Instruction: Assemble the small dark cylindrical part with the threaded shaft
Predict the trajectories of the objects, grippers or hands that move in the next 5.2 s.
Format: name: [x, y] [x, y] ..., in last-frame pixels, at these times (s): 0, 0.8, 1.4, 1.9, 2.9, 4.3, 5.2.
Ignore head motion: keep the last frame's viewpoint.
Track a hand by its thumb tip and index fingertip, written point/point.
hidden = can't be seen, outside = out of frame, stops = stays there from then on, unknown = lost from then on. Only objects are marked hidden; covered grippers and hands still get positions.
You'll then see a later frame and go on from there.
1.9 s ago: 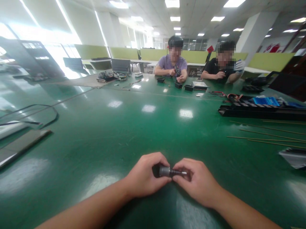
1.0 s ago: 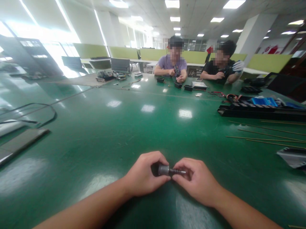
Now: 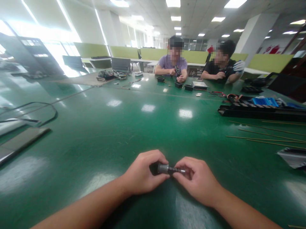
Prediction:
grey cylindrical part with dark shaft: [165, 169] [164, 167] [163, 165] [163, 164] [162, 163] [161, 161] [160, 161]
small dark coil spring: [176, 170] [177, 169] [178, 168] [178, 167] [181, 168] stops
left hand: [167, 175]/[167, 167] [165, 172]/[165, 165] [165, 170]/[165, 162] [164, 170]/[164, 162] [164, 169]/[164, 161] [162, 167]/[163, 159] [162, 167]/[162, 158]

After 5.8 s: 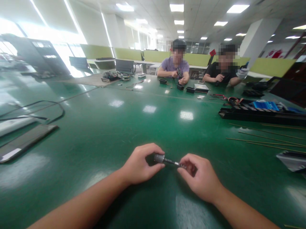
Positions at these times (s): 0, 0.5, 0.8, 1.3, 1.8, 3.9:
grey cylindrical part with dark shaft: [162, 159] [161, 158] [160, 157] [161, 157] [161, 153] outside
small dark coil spring: [183, 166] [183, 166] [183, 167] [188, 163] [188, 165] [172, 197]
left hand: [163, 164]/[164, 157] [163, 163]/[163, 156] [163, 162]/[162, 154] [163, 161]/[162, 154] [163, 157]/[160, 150] [150, 208]/[158, 188]
right hand: [181, 170]/[181, 170] [181, 171]/[181, 170] [180, 171]/[181, 170] [190, 160]/[193, 177] [189, 160]/[195, 178] [171, 212]/[170, 199]

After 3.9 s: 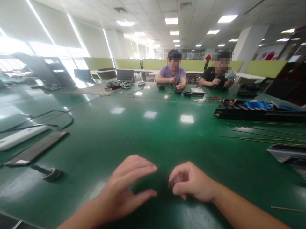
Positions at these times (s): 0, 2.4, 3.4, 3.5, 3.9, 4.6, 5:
grey cylindrical part with dark shaft: [49, 173] [95, 145] [166, 159] [166, 160] [168, 162] [167, 162] [166, 161]
small dark coil spring: [172, 184] hidden [175, 165] stops
left hand: [154, 192]/[159, 173] [110, 145]/[105, 141] [169, 168]/[169, 161] [169, 169]/[170, 162] [169, 171]/[171, 164] [168, 170]/[169, 162] [167, 169]/[168, 161]
right hand: [171, 194]/[170, 187] [175, 189]/[172, 182] [177, 171]/[174, 165] [177, 171]/[173, 166] [176, 172]/[174, 171] stops

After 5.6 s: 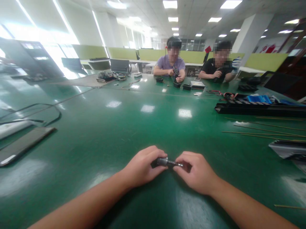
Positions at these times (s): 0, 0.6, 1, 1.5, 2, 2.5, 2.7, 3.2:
grey cylindrical part with dark shaft: [164, 162] [163, 161] [163, 160] [162, 159] [161, 158] stops
left hand: [164, 166]/[166, 159] [163, 164]/[165, 158] [163, 164]/[165, 157] [162, 163]/[164, 157] [162, 163]/[163, 156] [161, 163]/[163, 156] [161, 162]/[163, 155] [161, 161]/[161, 154]

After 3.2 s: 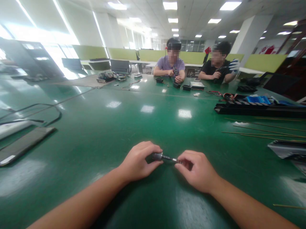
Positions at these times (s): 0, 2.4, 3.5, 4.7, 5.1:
grey cylindrical part with dark shaft: [160, 156] [28, 182] [28, 182] hidden [104, 159]
small dark coil spring: [182, 163] [168, 194] hidden hidden [105, 157]
left hand: [161, 161]/[162, 154] [127, 194]/[132, 181] unknown
right hand: [178, 166]/[180, 168] [168, 209]/[161, 191] [180, 224]/[163, 196] outside/[162, 199] outside/[166, 202]

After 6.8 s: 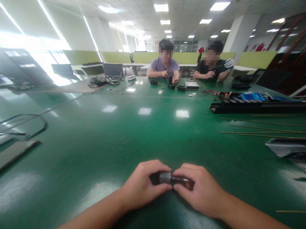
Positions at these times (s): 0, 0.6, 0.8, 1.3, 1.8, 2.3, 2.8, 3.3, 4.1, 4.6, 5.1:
grey cylindrical part with dark shaft: [167, 178] [168, 178] [168, 178] [167, 177] [167, 177] [167, 178] [166, 176] [166, 175] [165, 174] [164, 171] [164, 171]
left hand: [170, 187]/[172, 175] [172, 187]/[173, 175] [171, 187]/[173, 175] [170, 185]/[172, 173] [171, 186]/[172, 174] [171, 185]/[172, 173] [169, 184]/[171, 172] [169, 183]/[170, 170] [168, 182]/[170, 170] [166, 180]/[168, 167] [166, 179]/[168, 166]
right hand: [177, 188]/[174, 184] [177, 185]/[175, 185] [177, 185]/[176, 186] [178, 185]/[176, 186] [178, 184]/[177, 186] [179, 184]/[177, 186] [179, 184]/[177, 186] [179, 182]/[177, 184] [179, 181]/[180, 184] [179, 180]/[180, 182] [179, 179]/[180, 181]

